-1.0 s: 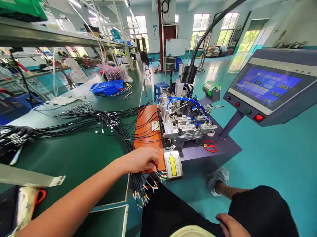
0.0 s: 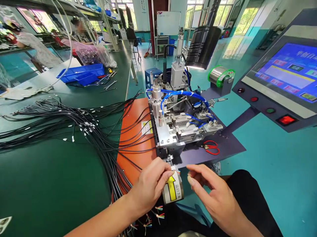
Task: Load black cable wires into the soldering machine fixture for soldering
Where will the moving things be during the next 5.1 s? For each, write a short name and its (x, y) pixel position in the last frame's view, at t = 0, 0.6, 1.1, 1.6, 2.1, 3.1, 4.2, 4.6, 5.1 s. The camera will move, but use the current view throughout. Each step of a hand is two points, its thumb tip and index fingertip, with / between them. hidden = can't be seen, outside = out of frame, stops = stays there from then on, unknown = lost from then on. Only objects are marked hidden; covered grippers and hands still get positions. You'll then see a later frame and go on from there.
black cable with stripped colored wires: (139, 169) (139, 170) (139, 169) (137, 168) (133, 171) (133, 172) (130, 170) stops
left hand: (170, 172)/(171, 177) (169, 172)/(170, 175) (169, 173)/(170, 176) (168, 175)/(173, 175) (164, 171)/(169, 170) (164, 170)/(168, 170) (158, 164)/(166, 160) stops
right hand: (192, 180)/(187, 170) (175, 171)/(174, 173) (176, 167)/(181, 179) (179, 166)/(179, 175) (179, 159)/(177, 167) (175, 159)/(179, 170) (175, 153)/(175, 160) stops

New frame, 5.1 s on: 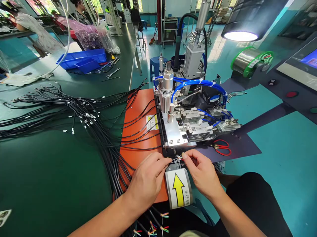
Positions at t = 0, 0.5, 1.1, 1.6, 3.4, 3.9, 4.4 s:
black cable with metal connector: hidden hidden hidden (128, 96) (129, 92) (128, 84) (108, 119)
left hand: (165, 166)/(173, 162) (165, 165)/(174, 161) (165, 165)/(174, 162) (165, 165)/(174, 162) (144, 94)/(143, 91) (133, 75)/(132, 79) (113, 122)/(115, 135)

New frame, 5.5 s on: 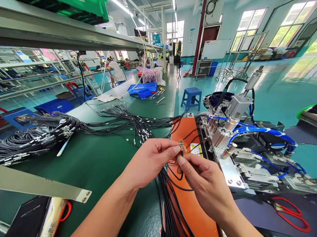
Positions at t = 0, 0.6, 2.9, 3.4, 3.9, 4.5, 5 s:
bundle of black cables: (146, 136) (146, 136) (146, 136) (163, 159) (158, 160) (157, 160) (162, 152)
left hand: (185, 149)/(191, 155) (180, 149)/(181, 150) (183, 150)/(181, 149) (177, 202)/(188, 203) (164, 199)/(170, 201) (174, 200)/(179, 206) (178, 186)/(179, 193)

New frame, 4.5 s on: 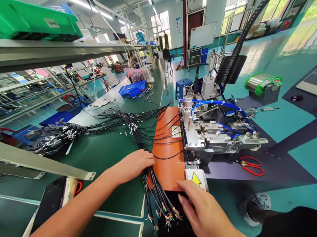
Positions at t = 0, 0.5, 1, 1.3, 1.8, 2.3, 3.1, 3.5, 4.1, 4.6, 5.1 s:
black cable with stripped colored wires: hidden (156, 160) (159, 154) (167, 152) (167, 153) (167, 154) (167, 154) (167, 154) (168, 153) stops
bundle of black cables: (139, 140) (142, 133) (146, 132) stops
left hand: (152, 164)/(157, 168) (154, 154)/(155, 158) (186, 167)/(190, 170) (196, 167)/(197, 168) (193, 164)/(192, 170) (193, 164)/(191, 171) (194, 167)/(195, 171) (195, 167)/(196, 172) (193, 169)/(198, 172) (191, 163)/(197, 165) (193, 166)/(199, 167)
right hand: (185, 198)/(177, 188) (189, 199)/(182, 196) (203, 184)/(198, 181) (214, 177)/(211, 173) (209, 171)/(204, 162) (205, 172)/(200, 161) (208, 160)/(206, 162) (204, 162)/(203, 169) (203, 164)/(204, 172) (201, 156)/(200, 165) (205, 157)/(203, 164)

